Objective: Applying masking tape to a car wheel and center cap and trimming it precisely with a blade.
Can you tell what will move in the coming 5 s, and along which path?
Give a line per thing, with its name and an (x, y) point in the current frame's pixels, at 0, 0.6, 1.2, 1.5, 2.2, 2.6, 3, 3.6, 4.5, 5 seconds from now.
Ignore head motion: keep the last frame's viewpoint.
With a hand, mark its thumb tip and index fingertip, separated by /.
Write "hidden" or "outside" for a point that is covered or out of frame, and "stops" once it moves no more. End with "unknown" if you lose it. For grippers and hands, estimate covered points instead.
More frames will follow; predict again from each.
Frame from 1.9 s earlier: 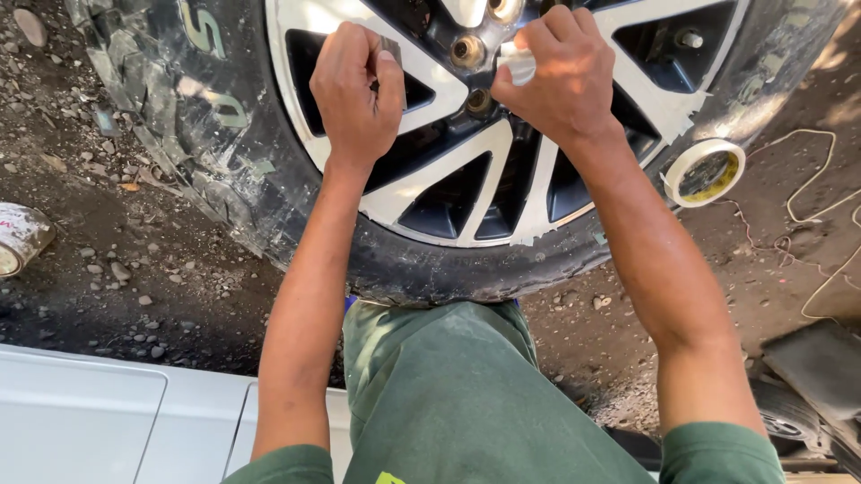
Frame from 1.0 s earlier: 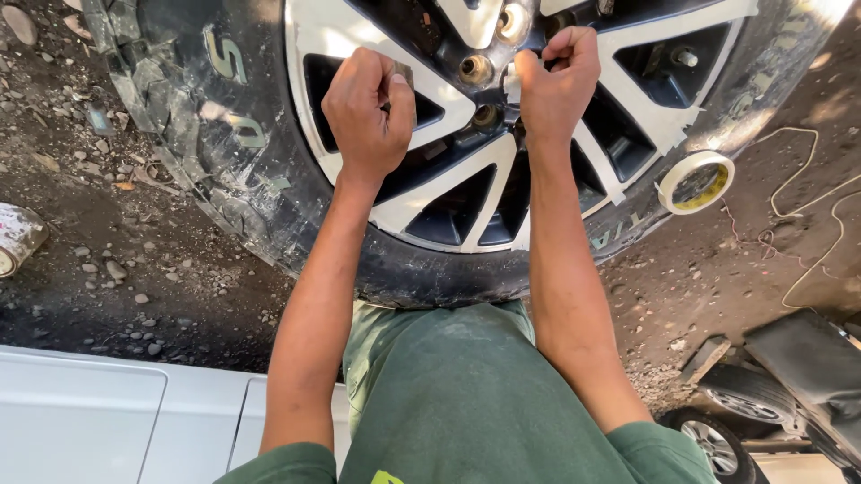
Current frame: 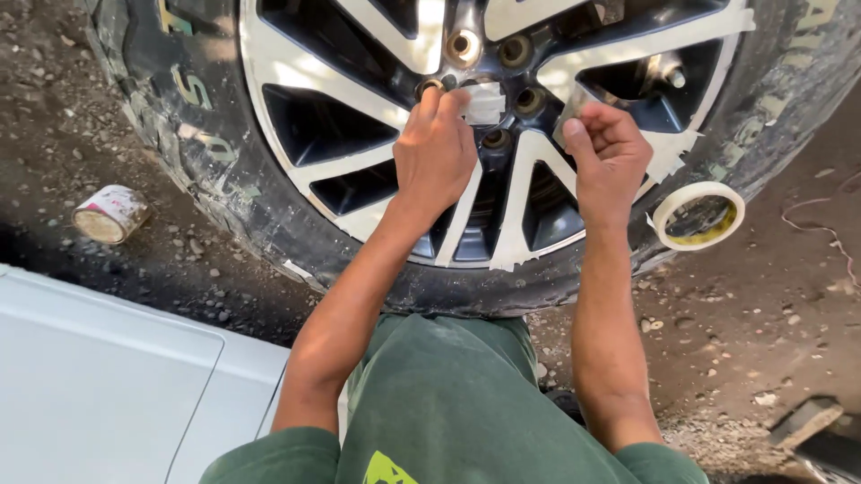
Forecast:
small metal cutter blade: (572, 113) (569, 123) (569, 127) (564, 128) (573, 159) (503, 104) (472, 97) (470, 97) (472, 94) hidden
left hand: (460, 121)/(465, 99) (471, 110)/(479, 92) (488, 126)/(500, 105) (499, 120)/(498, 113) (499, 319)/(512, 283) (412, 97)/(379, 49) (415, 92)/(386, 44) (415, 94)/(388, 51) stops
right hand: (569, 124)/(580, 111) (567, 136)/(580, 125) (570, 140)/(581, 128) (564, 139)/(574, 130) (581, 175)/(586, 161) (521, 104)/(509, 87) (494, 93)/(481, 92) (505, 82)/(477, 88) (506, 71)/(486, 82) (532, 68)/(498, 74)

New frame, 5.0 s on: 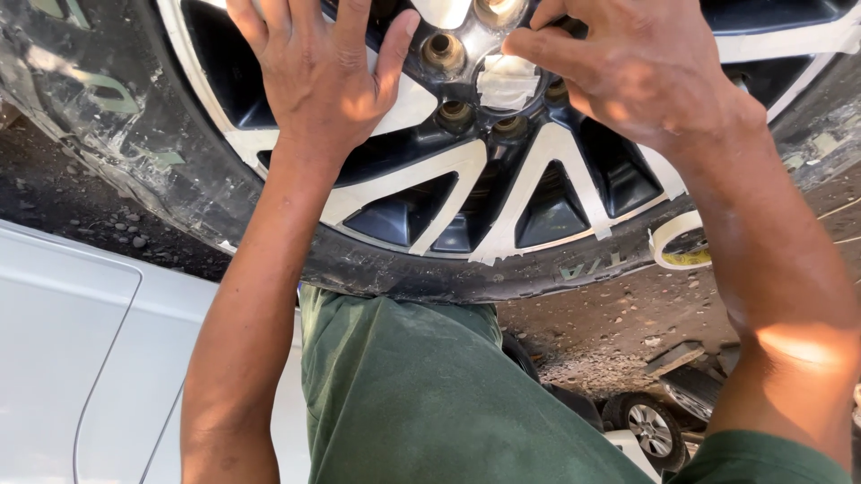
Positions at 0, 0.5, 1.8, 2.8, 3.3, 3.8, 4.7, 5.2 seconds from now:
small metal cutter blade: hidden hidden hidden (551, 56) (556, 64) (566, 67) hidden hidden
left hand: (396, 23)/outside (396, 30)/outside (494, 36)/outside (467, 70)/outside (453, 65)/outside (454, 42)/outside (456, 51)/outside (455, 71)/outside
right hand: (575, 41)/(527, 40) (578, 49)/(536, 50) (579, 67)/(548, 44) (576, 79)/(559, 58) (565, 90)/(564, 65) (577, 87)/(584, 62) (575, 37)/(536, 34) (580, 27)/(534, 18)

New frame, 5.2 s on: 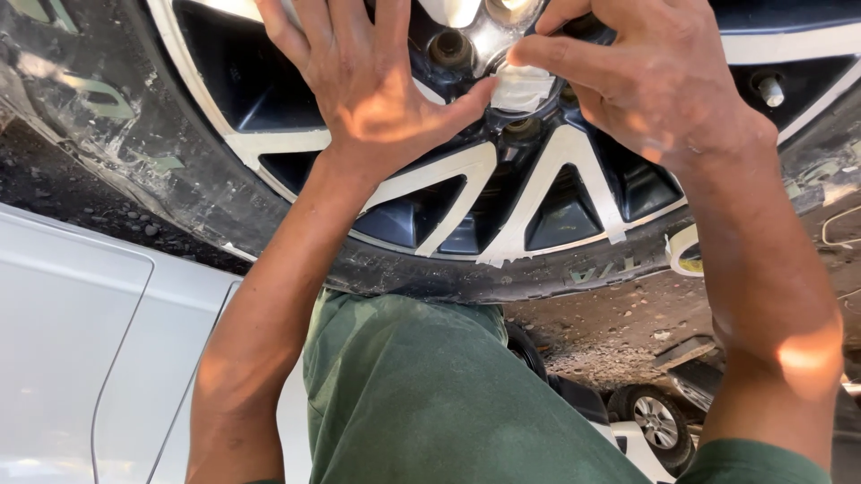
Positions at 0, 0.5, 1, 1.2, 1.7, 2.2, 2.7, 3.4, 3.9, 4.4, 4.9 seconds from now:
small metal cutter blade: hidden hidden hidden hidden hidden hidden (571, 66) (577, 116) (581, 119) (570, 116) (605, 142)
left hand: (458, 91)/outside (461, 88)/outside (456, 88)/outside (463, 85)/outside (454, 90)/outside (450, 83)/outside (449, 76)/outside (494, 102)/(498, 85) unknown
right hand: (586, 56)/(535, 50) (547, 64)/(521, 65) (544, 80)/(523, 72) (562, 56)/(535, 62) (612, 57)/(550, 59) (620, 68)/(559, 53) (610, 93)/(582, 79) (585, 137)/(600, 116) (590, 141)/(607, 120) (580, 133)/(589, 117) (624, 153)/(642, 135)

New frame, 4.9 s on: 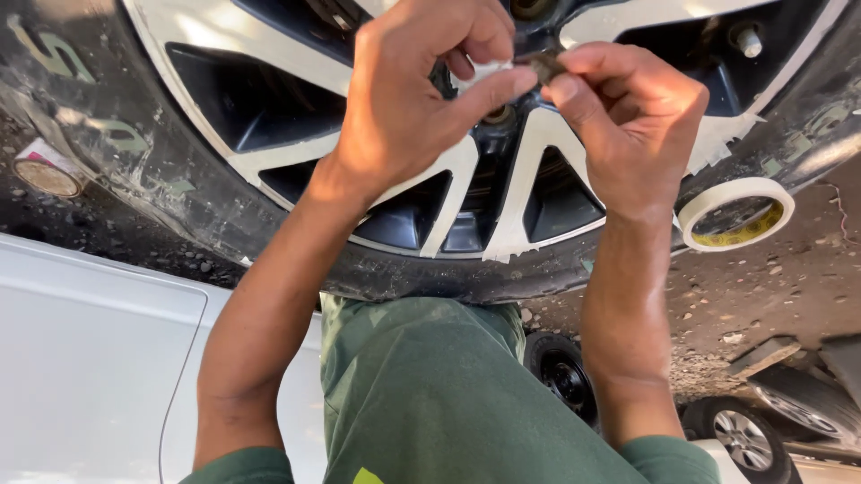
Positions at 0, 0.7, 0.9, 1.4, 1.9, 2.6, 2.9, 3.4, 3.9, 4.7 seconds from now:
small metal cutter blade: (542, 67) (532, 107) (525, 101) (518, 80) (499, 82) (489, 69) (488, 70) (485, 75) (492, 114) (511, 134)
left hand: (528, 75)/(509, 45) (298, 42)/(312, 25) (366, 73)/(365, 49) (424, 88)/(483, 38) (435, 60)/(486, 31) (435, 79)/(479, 54) (443, 79)/(481, 52) (446, 77)/(481, 55) (461, 50)/(473, 29) (450, 94)/(511, 75)
right hand: (561, 72)/(574, 52) (521, 120)/(526, 105) (516, 116)/(527, 104) (505, 105)/(519, 96) (493, 102)/(510, 99) (482, 94)/(489, 88) (483, 95)/(486, 86) (483, 97)/(487, 92) (487, 134)/(501, 128) (494, 148)/(502, 149)

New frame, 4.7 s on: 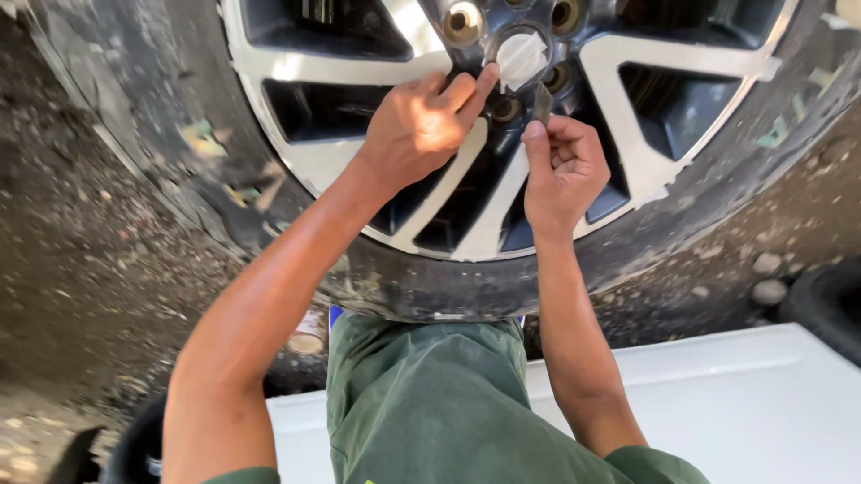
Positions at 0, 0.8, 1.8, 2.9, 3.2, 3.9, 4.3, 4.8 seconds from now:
small metal cutter blade: (542, 105) (519, 98) (533, 116) (508, 110) (493, 81) (500, 82) (525, 84) (490, 83)
left hand: (465, 113)/(492, 67) (487, 113)/(519, 77) (499, 104)/(518, 76) (469, 97)/(455, 83) (472, 86)/(465, 86) (471, 78)/(458, 80) (473, 84)/(462, 80) (469, 84)/(460, 76)
right hand: (534, 126)/(545, 122) (511, 115)/(530, 104) (522, 136)/(539, 128) (522, 125)/(534, 103) (507, 93)/(510, 79) (512, 93)/(507, 83) (532, 100)/(539, 82) (504, 98)/(495, 85)

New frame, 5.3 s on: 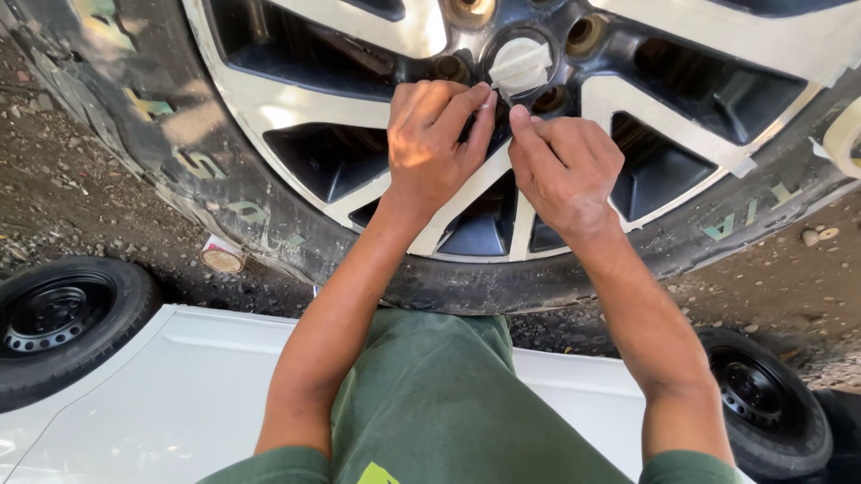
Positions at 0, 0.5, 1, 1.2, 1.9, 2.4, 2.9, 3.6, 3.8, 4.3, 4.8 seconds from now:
small metal cutter blade: (507, 100) (502, 100) (549, 111) (540, 120) (542, 109) (546, 146) (567, 141) (576, 86) (581, 85) (587, 90) (582, 92)
left hand: (492, 102)/(487, 91) (486, 98)/(481, 90) (500, 123)/(507, 99) (500, 146)/(546, 113) (494, 151)/(542, 110) (511, 140)/(538, 115) (508, 108)/(510, 101) (481, 58)/(470, 54) (469, 21)/(474, 3) (485, 25)/(468, 38) (497, 22)/(469, 40)
right hand: (525, 124)/(513, 108) (527, 126)/(513, 108) (532, 137)/(556, 116) (520, 140)/(548, 127) (521, 132)/(541, 122) (528, 163)/(552, 153) (551, 163)/(564, 151) (569, 108)/(588, 90) (575, 109)/(591, 93) (576, 118)/(592, 97) (567, 114)/(588, 96)

